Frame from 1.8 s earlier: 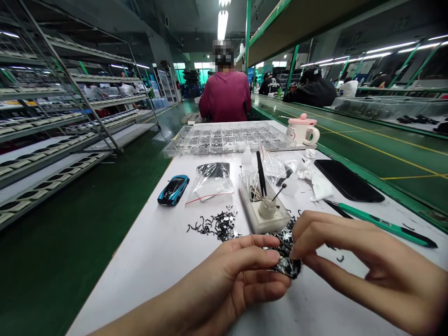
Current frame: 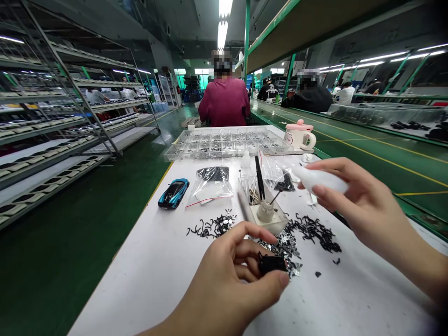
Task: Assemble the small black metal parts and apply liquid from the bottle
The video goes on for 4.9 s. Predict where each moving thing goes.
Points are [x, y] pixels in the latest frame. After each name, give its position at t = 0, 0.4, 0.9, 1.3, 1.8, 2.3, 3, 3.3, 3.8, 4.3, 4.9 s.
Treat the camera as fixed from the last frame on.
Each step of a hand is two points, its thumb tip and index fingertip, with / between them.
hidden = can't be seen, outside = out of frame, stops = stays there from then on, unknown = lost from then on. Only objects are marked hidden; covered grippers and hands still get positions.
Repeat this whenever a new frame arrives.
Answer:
small black metal assembly: [272, 265] [272, 275] [276, 280] [278, 282] [277, 281] [277, 280] [274, 275] [274, 274] [271, 273] stops
white plastic squeeze bottle: [322, 181] [337, 205] [378, 273] [376, 275] [378, 277] [361, 236] [346, 200] [344, 204] stops
thin metal applicator rod with black end: [274, 199] [274, 199] [274, 199] [274, 199] [274, 199] [274, 199] [308, 219] [308, 226] [307, 225] [307, 222] [309, 221]
left hand: [293, 276]/[274, 248] [298, 296]/[263, 266] [298, 299]/[257, 270] [301, 305]/[259, 270] [301, 304]/[258, 269] [296, 298]/[259, 264] [293, 298]/[257, 264] [294, 296]/[259, 263] [294, 297]/[257, 265] [294, 293]/[258, 261] [294, 299]/[258, 263]

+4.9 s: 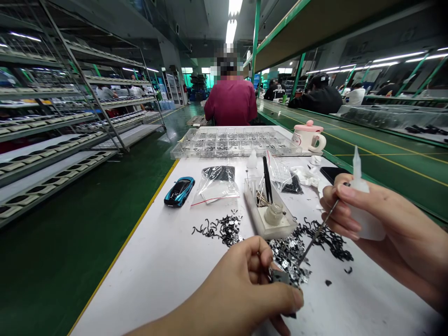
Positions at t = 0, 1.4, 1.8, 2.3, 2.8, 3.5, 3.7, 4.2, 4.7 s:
small black metal assembly: [281, 278] [284, 278] [283, 275] [280, 271] [278, 270] [279, 262] [284, 254] [270, 241] [239, 204]
white plastic squeeze bottle: [365, 208] [345, 214] [373, 193] [346, 193] [323, 252] [348, 200] [331, 186] [310, 192] [303, 198]
thin metal applicator rod with black end: [323, 226] [308, 226] [318, 197] [296, 193] [284, 202] stops
left hand: [308, 309]/[266, 268] [308, 304]/[268, 271] [302, 295]/[265, 265] [302, 291]/[266, 264] [296, 295]/[265, 263] [301, 272]/[274, 248] [291, 250]/[280, 248] [286, 252]/[271, 230] [250, 212]/[243, 197]
right hand: [333, 190]/[344, 210] [314, 200]/[323, 216] [340, 176]/[348, 192] [320, 189]/[320, 182] [284, 269]/[296, 278] [322, 200]/[335, 224] [313, 184]/[317, 183] [296, 192]/[298, 187] [287, 248]/[282, 252]

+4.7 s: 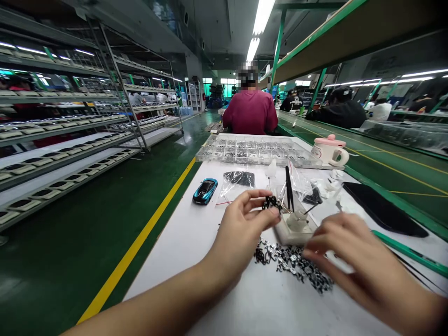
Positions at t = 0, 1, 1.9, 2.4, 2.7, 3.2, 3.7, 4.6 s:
small black metal assembly: [271, 203] [268, 199] [310, 246] [309, 245] [315, 250] [316, 248] [313, 254] [322, 254]
left hand: [283, 210]/[274, 197] [272, 209]/[270, 185] [327, 250]/[298, 242] [324, 246]/[299, 241] [334, 265]/[308, 246] [328, 247]/[307, 244] [337, 274]/[313, 244] [333, 270]/[312, 241]
right hand: [315, 248]/[310, 251] [265, 253]/[254, 266] [323, 252]/[322, 260] [332, 262]/[314, 255] [324, 254]/[323, 262] [326, 247]/[325, 259] [331, 266]/[325, 267] [337, 273]/[333, 274]

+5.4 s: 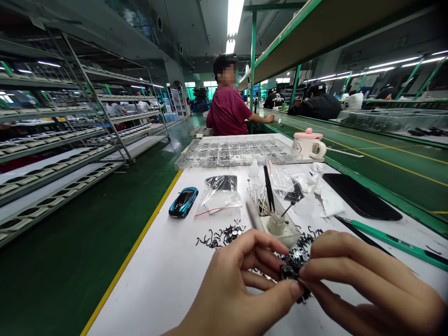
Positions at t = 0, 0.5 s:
left hand: [308, 300]/[290, 261] [302, 293]/[285, 258]

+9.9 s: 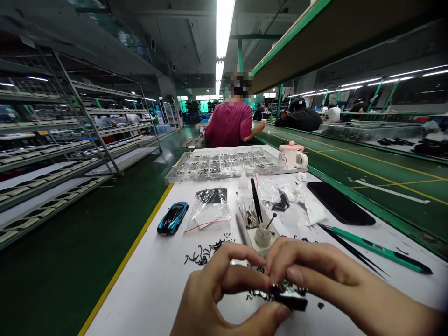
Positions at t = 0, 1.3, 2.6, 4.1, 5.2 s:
small black metal assembly: [289, 297] [278, 292] [281, 291] [278, 301] [277, 298]
left hand: [277, 307]/[263, 268] [265, 300]/[267, 303] [256, 298]/[275, 314] [304, 316]/[277, 322] [258, 301]/outside
right hand: [282, 273]/[275, 292] [292, 301]/[277, 288] [308, 308]/[283, 304] [289, 307]/[280, 292] [289, 312]/[280, 298]

